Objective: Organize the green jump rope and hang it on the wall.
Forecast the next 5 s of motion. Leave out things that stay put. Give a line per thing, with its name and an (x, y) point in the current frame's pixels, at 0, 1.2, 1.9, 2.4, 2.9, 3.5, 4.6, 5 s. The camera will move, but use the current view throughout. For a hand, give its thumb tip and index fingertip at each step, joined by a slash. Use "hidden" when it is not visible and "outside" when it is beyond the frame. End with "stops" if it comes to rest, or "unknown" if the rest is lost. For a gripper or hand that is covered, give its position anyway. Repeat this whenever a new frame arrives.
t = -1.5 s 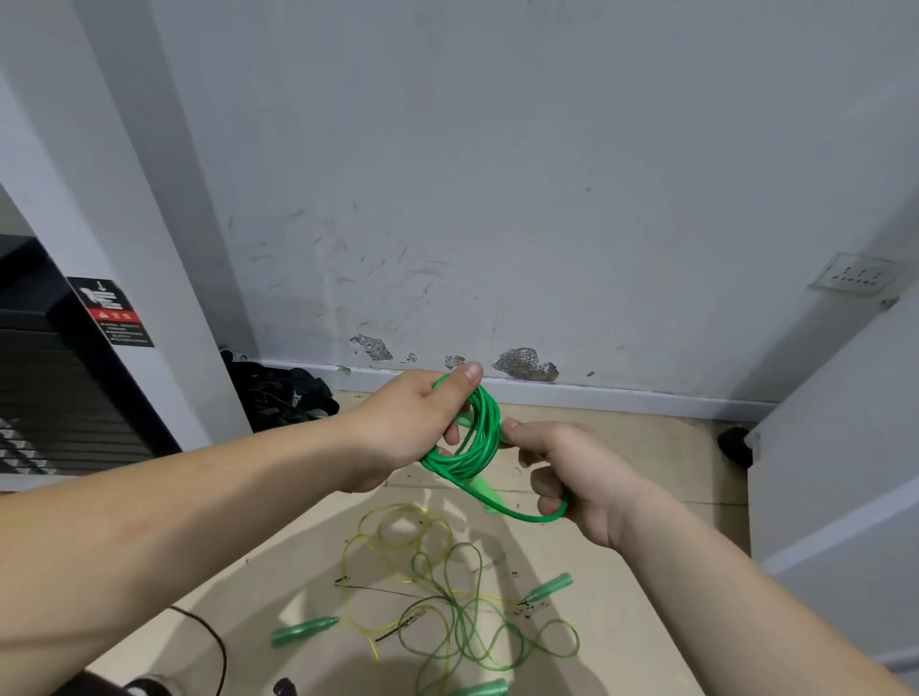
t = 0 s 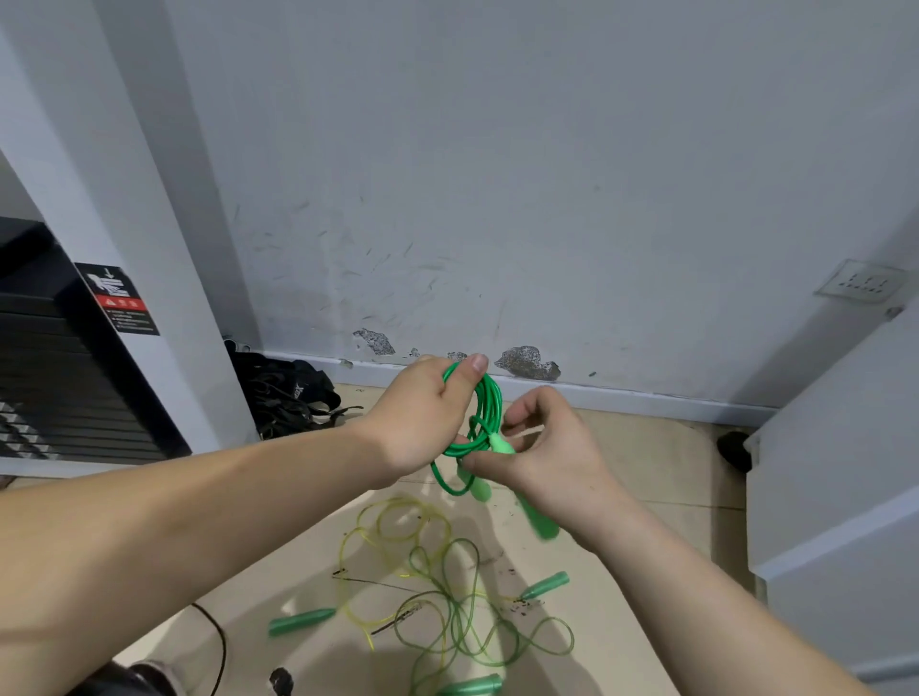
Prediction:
green jump rope with light green handles: (481, 423) (624, 159) outside outside hidden hidden hidden hidden
left hand: (472, 353)/(463, 396) (696, 83)/(634, 150) outside outside unknown
right hand: (465, 462)/(501, 427) (561, 221)/(552, 208) outside unknown

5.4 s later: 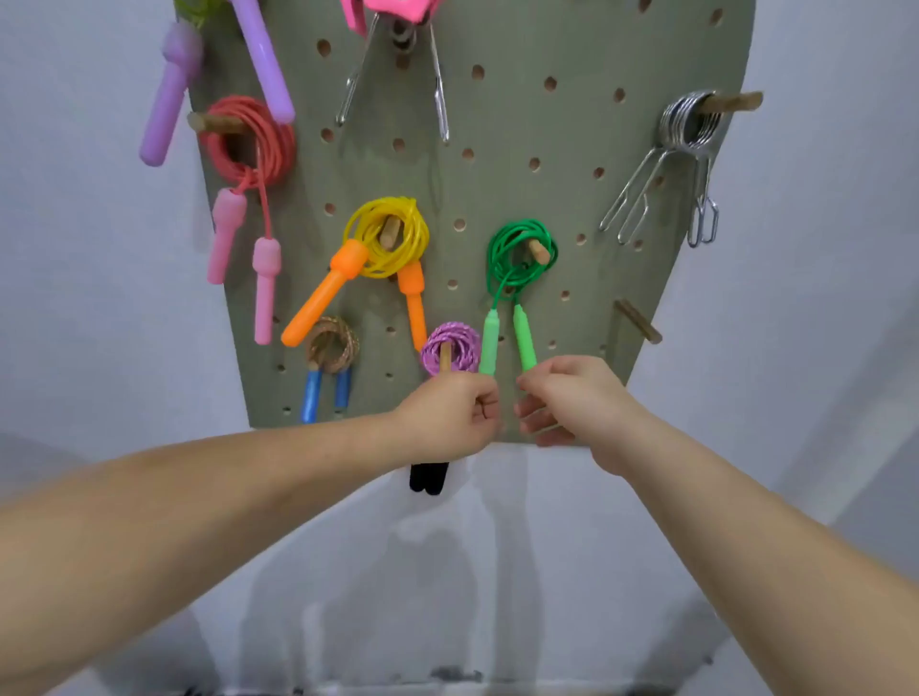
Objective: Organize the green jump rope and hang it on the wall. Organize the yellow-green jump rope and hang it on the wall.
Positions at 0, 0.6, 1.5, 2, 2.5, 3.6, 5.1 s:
left hand: (496, 424)/(487, 422) outside outside outside outside outside outside
right hand: (529, 385)/(521, 391) outside outside outside outside outside outside

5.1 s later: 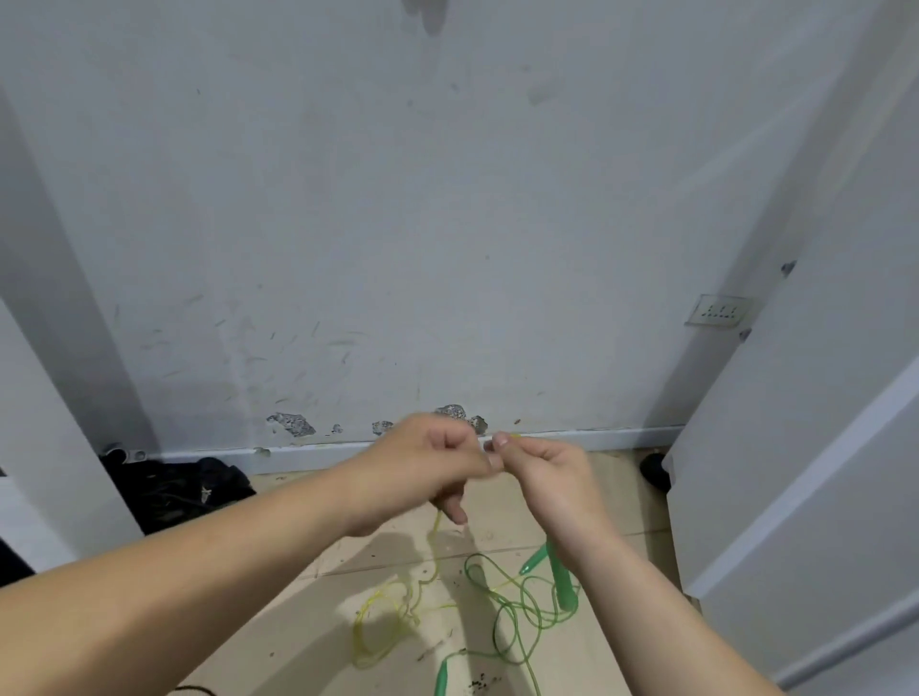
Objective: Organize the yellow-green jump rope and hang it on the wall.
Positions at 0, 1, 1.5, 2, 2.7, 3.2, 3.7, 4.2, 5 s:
yellow-green jump rope with green handles: (416, 574) (400, 537) (482, 520) (472, 491) (469, 505) (374, 607) (488, 483) (466, 529) (479, 508)
left hand: (503, 466)/(468, 480) (444, 398)/(428, 414) (471, 544)/(450, 567) (430, 477)/(419, 516) (427, 432)/(418, 469) (483, 500)/(477, 524) (454, 531)/(451, 555) (441, 445)/(435, 468) (431, 406)/(416, 432)
right hand: (496, 435)/(485, 462) (473, 447)/(452, 483) (500, 435)/(481, 457) (479, 431)/(467, 460) (467, 447)/(457, 486) (488, 446)/(479, 486) (503, 435)/(487, 455) (459, 459)/(442, 521) (471, 454)/(449, 508)

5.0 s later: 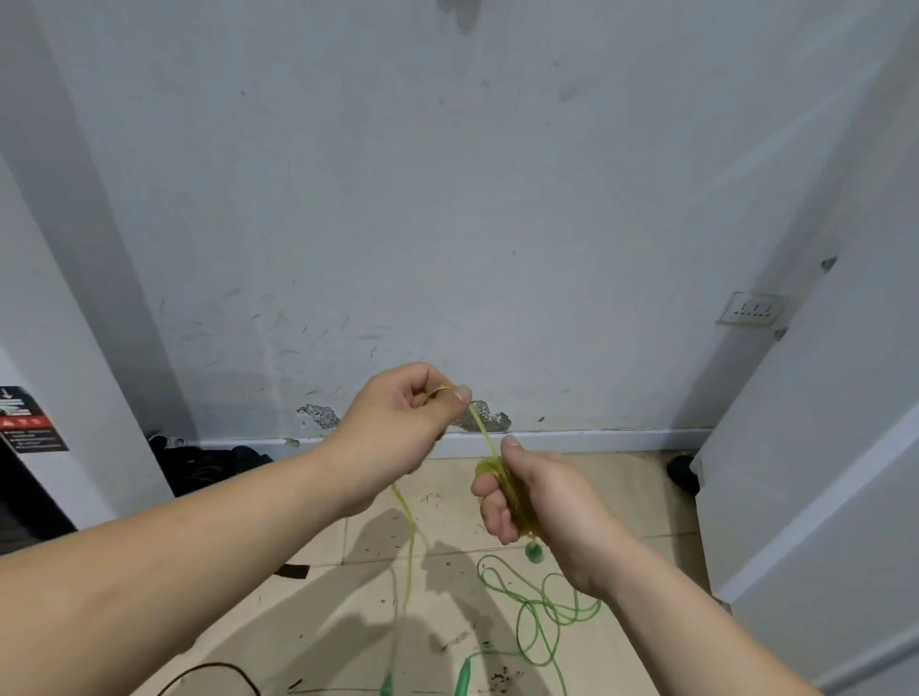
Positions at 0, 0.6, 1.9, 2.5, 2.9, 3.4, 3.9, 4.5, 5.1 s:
yellow-green jump rope with green handles: (508, 495) (513, 490) (491, 498) (508, 504) (517, 495) (494, 495) (495, 503) (507, 492) (495, 515)
left hand: (464, 391)/(450, 416) (499, 496)/(479, 510) (461, 447)/(467, 470) (505, 472)/(526, 507) (508, 481)/(510, 487) (477, 469)/(482, 486) (465, 460)/(469, 482) (442, 503)/(455, 495) (439, 450)/(449, 457)
right hand: (502, 440)/(481, 492) (522, 441)/(512, 475) (490, 428)/(499, 487) (518, 438)/(535, 490) (530, 429)/(530, 465) (508, 421)/(496, 496) (498, 448)/(513, 493) (523, 442)/(516, 490) (500, 470)/(513, 514)

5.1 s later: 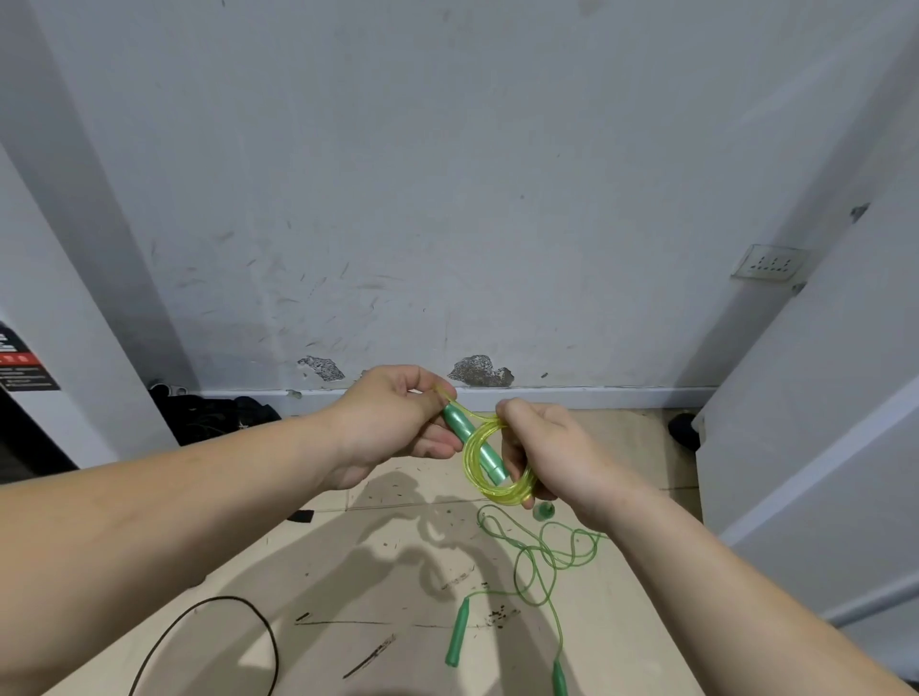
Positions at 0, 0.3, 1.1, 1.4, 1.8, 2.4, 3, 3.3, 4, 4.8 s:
yellow-green jump rope with green handles: (497, 459) (492, 456) (485, 457) (483, 451) (508, 437) (482, 438) (466, 445) (442, 424) (462, 445) (460, 456)
left hand: (440, 395)/(450, 402) (444, 410)/(458, 415) (517, 422)/(523, 432) (480, 478)/(504, 446) (464, 444)/(474, 453) (476, 456)/(484, 445) (467, 380)/(458, 428) (436, 364)/(424, 409) (455, 392)/(459, 428) (453, 399)/(437, 443)
right hand: (503, 414)/(515, 457) (495, 395)/(496, 449) (488, 392)/(485, 426) (485, 397)/(494, 443) (529, 384)/(519, 430) (499, 394)/(489, 438) (486, 414)/(482, 454) (515, 474)/(502, 488) (539, 399)/(536, 391) (498, 399)/(504, 401)

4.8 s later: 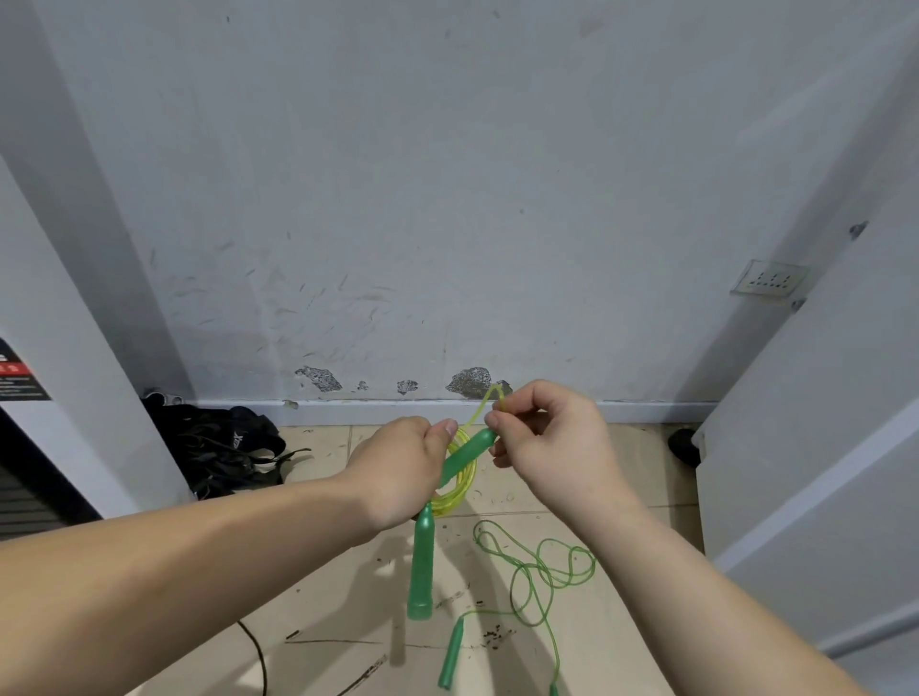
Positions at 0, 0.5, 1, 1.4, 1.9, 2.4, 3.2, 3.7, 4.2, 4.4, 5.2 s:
yellow-green jump rope with green handles: (454, 474) (475, 462) (444, 414) (458, 407) (526, 322) (592, 43) outside outside outside outside outside
left hand: (448, 414)/(431, 459) (467, 399)/(467, 444) (424, 351)/(430, 400) (458, 341)/(448, 393) (541, 273)/(520, 309) outside/(586, 32) outside outside outside outside outside
right hand: (494, 415)/(499, 418) (462, 445)/(490, 429) (484, 467)/(471, 486) (502, 471)/(469, 439) (527, 315)/(504, 334) outside/(596, 48) outside outside outside outside outside

